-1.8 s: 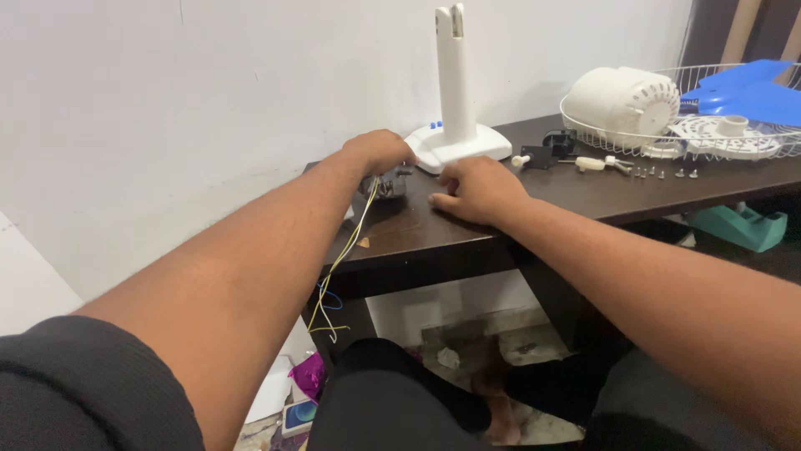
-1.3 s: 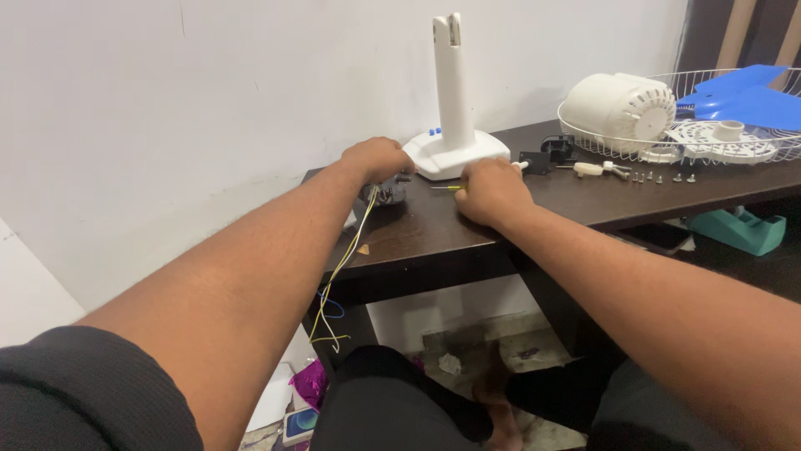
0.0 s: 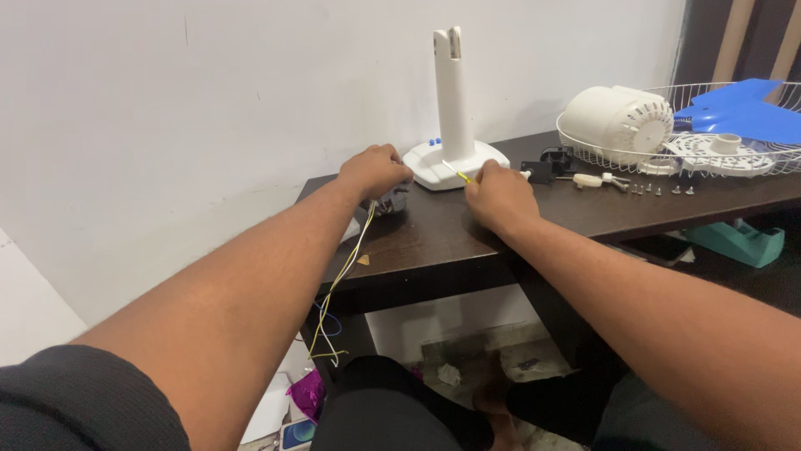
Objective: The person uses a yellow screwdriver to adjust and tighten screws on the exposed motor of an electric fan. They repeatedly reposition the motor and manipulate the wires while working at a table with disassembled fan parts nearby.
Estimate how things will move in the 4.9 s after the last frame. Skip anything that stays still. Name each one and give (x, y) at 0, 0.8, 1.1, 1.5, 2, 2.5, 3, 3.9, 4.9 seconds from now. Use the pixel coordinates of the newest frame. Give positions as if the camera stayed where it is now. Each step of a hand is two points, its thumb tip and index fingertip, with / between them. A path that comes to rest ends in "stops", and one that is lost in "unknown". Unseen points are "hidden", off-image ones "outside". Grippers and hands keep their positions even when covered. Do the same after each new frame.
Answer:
yellow screwdriver: (464, 178) (450, 174) (440, 175) (443, 173) (443, 174) (444, 174) (442, 175) (438, 170) (450, 167)
grey fan motor with wires: (387, 198) (387, 195) (398, 196) (401, 192) (403, 193) (405, 193) (405, 194) (400, 195) (405, 190)
left hand: (409, 178)/(397, 166) (402, 171)/(373, 147) (411, 195)/(394, 182) (419, 192)/(405, 174) (420, 192)/(407, 175) (421, 193)/(406, 177) (420, 194)/(404, 178) (396, 166)/(408, 169) (403, 162)/(405, 170)
right hand: (470, 181)/(482, 182) (452, 175)/(460, 170) (444, 174)/(453, 179) (448, 169)/(453, 180) (450, 171)/(455, 184) (448, 172)/(453, 183) (441, 176)/(444, 170) (444, 173)/(449, 181) (445, 171)/(452, 160)

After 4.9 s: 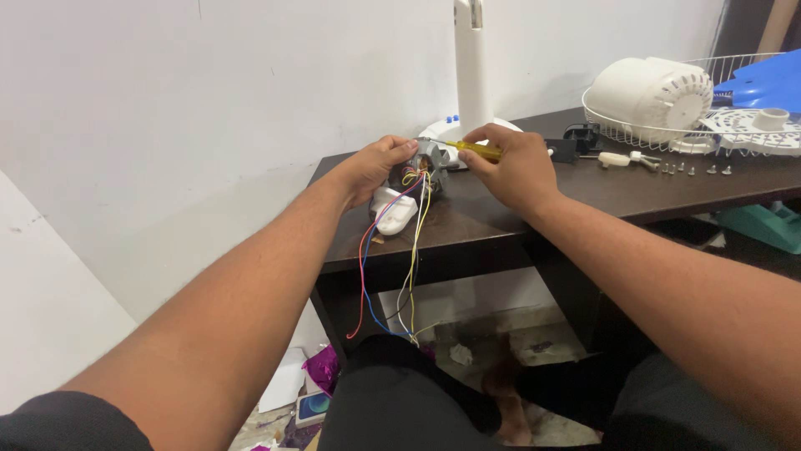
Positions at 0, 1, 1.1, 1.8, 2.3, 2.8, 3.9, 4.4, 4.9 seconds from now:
left hand: (416, 141)/(418, 150) (425, 147)/(429, 149) (424, 146)/(427, 148) (423, 145)/(425, 146) (420, 139)/(428, 146) (416, 126)/(417, 134) (423, 134)/(424, 140) stops
right hand: (461, 151)/(468, 139) (469, 149)/(469, 140) (476, 144)/(484, 149) (468, 141)/(472, 144) (472, 138)/(475, 148) (470, 146)/(482, 149) (464, 158)/(474, 152) (462, 152)/(476, 154) (474, 143)/(484, 158)

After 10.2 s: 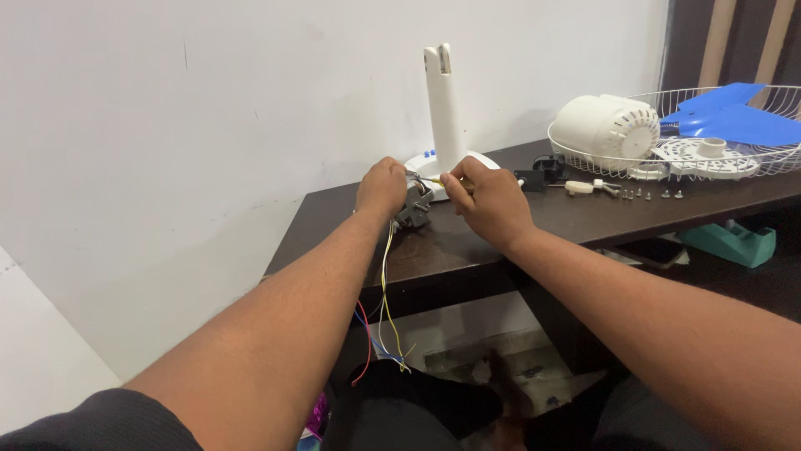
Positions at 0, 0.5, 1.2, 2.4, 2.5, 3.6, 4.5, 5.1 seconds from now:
right hand: (443, 176)/(453, 187) (444, 179)/(454, 188) (442, 193)/(447, 182) (449, 178)/(456, 184) (445, 186)/(454, 183) (443, 195)/(439, 182) (440, 182)/(454, 174) (443, 180)/(449, 190)

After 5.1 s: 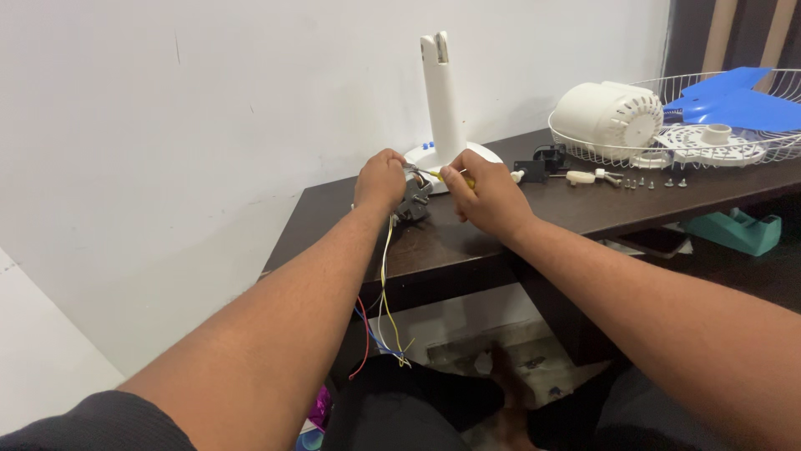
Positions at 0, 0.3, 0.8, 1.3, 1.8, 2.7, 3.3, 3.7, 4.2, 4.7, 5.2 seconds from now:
yellow screwdriver: (442, 175) (445, 180) (446, 183) (460, 196) (457, 211) stops
right hand: (443, 173)/(449, 182) (436, 184)/(435, 179) (444, 194)/(438, 188) (454, 206)/(463, 201) (442, 181)/(449, 181) (430, 172)/(432, 163) (428, 168)/(436, 172) (433, 155)/(440, 176) (436, 173)/(436, 163) (427, 169)/(436, 174) (426, 169)/(436, 174)

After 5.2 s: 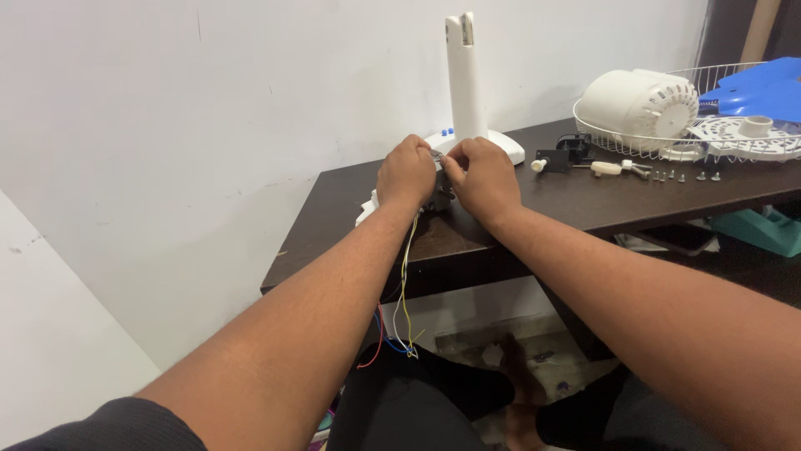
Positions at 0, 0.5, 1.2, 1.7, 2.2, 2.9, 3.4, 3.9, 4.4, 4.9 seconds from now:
small metal motor screw: hidden hidden (444, 157) (447, 159) (445, 159) (441, 162) (445, 155) (530, 143) (628, 177) hidden
left hand: (419, 148)/(426, 152) (419, 148)/(426, 152) (417, 149)/(425, 154) (417, 149)/(425, 154) (417, 149)/(425, 154) (417, 150)/(425, 153) (414, 147)/(423, 152) (414, 147)/(421, 152) (407, 148)/(415, 148) (437, 155)/(423, 163)
right hand: (444, 160)/(455, 165) (445, 158)/(454, 161) (460, 156)/(451, 155) (462, 160)/(454, 159) (460, 162)/(453, 160) (447, 166)/(461, 171) (458, 157)/(469, 169) (540, 150)/(548, 155) (640, 183)/(646, 180) (640, 188)/(642, 183)

